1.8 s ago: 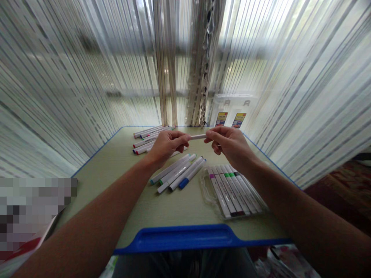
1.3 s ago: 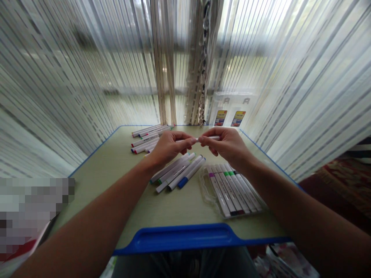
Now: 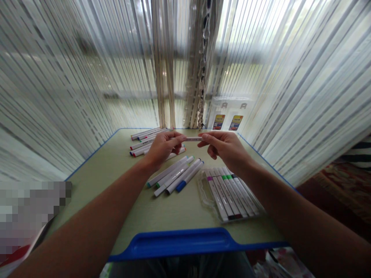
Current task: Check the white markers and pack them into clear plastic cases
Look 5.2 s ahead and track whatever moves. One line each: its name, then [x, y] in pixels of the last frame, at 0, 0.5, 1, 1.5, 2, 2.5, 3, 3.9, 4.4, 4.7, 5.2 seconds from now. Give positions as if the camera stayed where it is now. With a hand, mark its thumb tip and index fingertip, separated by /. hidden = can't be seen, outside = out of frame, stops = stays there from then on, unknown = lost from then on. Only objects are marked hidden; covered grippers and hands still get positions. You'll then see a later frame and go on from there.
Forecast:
white marker with pink end: [194, 139] [194, 136] [197, 133] [200, 132] [201, 132] [199, 134] [198, 135] [200, 144] [185, 137] [182, 136] [198, 144]
left hand: [189, 138]/[185, 144] [186, 136]/[183, 140] [181, 134]/[185, 134] [186, 134]/[191, 131] [188, 137]/[191, 131] [186, 137]/[187, 134] [189, 139]/[183, 138] [198, 146]/[194, 147] [185, 135]/[183, 136] [180, 126]/[180, 131] [204, 151]/[206, 142]
right hand: [200, 135]/[198, 140] [207, 129]/[203, 134] [215, 127]/[210, 130] [216, 127]/[213, 130] [217, 129]/[215, 130] [217, 128]/[212, 131] [213, 128]/[209, 133] [192, 144]/[200, 147] [199, 138]/[196, 140] [191, 151]/[183, 148] [194, 150]/[194, 154]

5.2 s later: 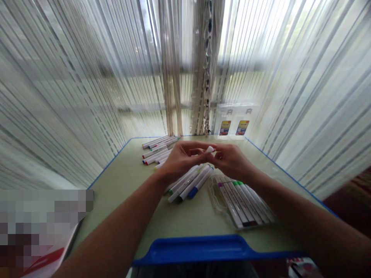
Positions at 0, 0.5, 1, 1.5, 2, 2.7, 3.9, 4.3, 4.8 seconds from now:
white marker with pink end: [208, 151] [209, 155] [211, 158] [210, 158] [204, 141] [202, 159] [207, 140] [204, 151] [211, 156]
left hand: [215, 158]/[216, 149] [214, 163]/[216, 154] [213, 168]/[217, 157] [213, 168]/[217, 157] [196, 144]/[194, 139] [210, 162]/[209, 160] [198, 141]/[199, 141] [191, 138]/[195, 143] [203, 143]/[198, 141]
right hand: [204, 157]/[204, 160] [205, 160]/[205, 161] [204, 159]/[203, 159] [205, 160]/[201, 159] [211, 142]/[212, 139] [202, 165]/[201, 158] [219, 136]/[222, 140] [205, 151]/[206, 157] [203, 150]/[204, 156]

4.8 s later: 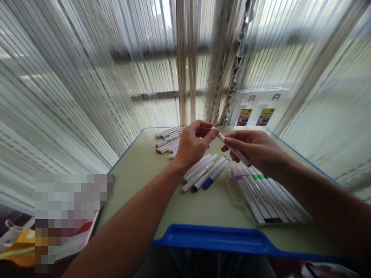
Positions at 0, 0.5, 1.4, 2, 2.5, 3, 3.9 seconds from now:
white marker with pink end: [230, 145] [237, 152] [243, 155] [355, 167] [331, 165] [315, 164] [336, 183]
left hand: [222, 131]/[216, 129] [222, 133]/[225, 131] [212, 121]/[217, 122] [324, 149]/[319, 148] unknown
right hand: [222, 139]/[222, 145] [223, 139]/[221, 127] [231, 132]/[231, 129] [309, 134]/[310, 126] unknown

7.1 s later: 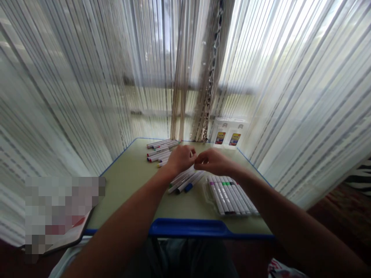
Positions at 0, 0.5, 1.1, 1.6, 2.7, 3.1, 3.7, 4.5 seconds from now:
white marker with lime end: [182, 179] [182, 183] [184, 180] [185, 171] [210, 145] stops
white marker with black end: [189, 181] [185, 187] [196, 186] [196, 183] stops
white marker with blue cap: [195, 181] [193, 186] [201, 187] [201, 184] stops
left hand: [196, 154]/[195, 155] [192, 155]/[191, 158] [193, 156]/[192, 158] [193, 149]/[191, 156] [201, 149]/[203, 143] [201, 151]/[203, 145] stops
right hand: [196, 167]/[197, 169] [185, 180]/[192, 172] [191, 180]/[189, 177] [197, 167]/[198, 168] [221, 140]/[221, 143] stops

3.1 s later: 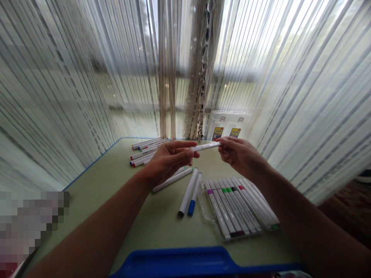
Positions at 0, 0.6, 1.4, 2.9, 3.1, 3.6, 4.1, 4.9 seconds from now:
white marker with lime end: [205, 147] [205, 145] [206, 146] [202, 150] [203, 151] [206, 159] [205, 159] [202, 156]
left hand: [193, 154]/[196, 145] [192, 147]/[195, 144] [193, 151]/[193, 147] [196, 154]/[195, 152] [197, 157]/[196, 154] [203, 163]/[204, 159] [207, 166]/[207, 160] [204, 156]/[202, 157]
right hand: [218, 139]/[218, 143] [221, 138]/[220, 142] [221, 137]/[220, 142] [213, 145]/[213, 148] [209, 152]/[210, 151] [199, 163]/[207, 162] [200, 159]/[207, 163] [203, 157]/[203, 158]

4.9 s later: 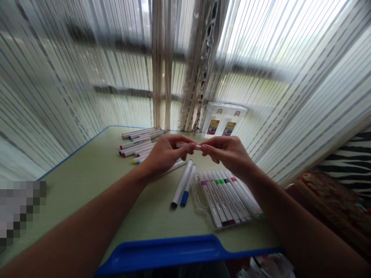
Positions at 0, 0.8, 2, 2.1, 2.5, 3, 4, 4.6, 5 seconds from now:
white marker with lime end: [198, 147] [196, 142] [197, 136] [199, 134] [203, 132] [202, 134] [200, 149] [196, 141] [192, 139]
left hand: [200, 147]/[197, 148] [192, 137]/[190, 141] [189, 134]/[186, 138] [189, 135]/[187, 137] [190, 138]/[192, 131] [189, 137]/[190, 135] [202, 154]/[198, 153] [192, 143]/[191, 141] [187, 138]/[186, 138]
right hand: [199, 148]/[199, 150] [206, 143]/[201, 139] [213, 135]/[211, 134] [216, 133]/[214, 131] [222, 129]/[220, 128] [218, 131]/[218, 132] [196, 154]/[200, 152] [203, 144]/[201, 142] [208, 140]/[203, 138]

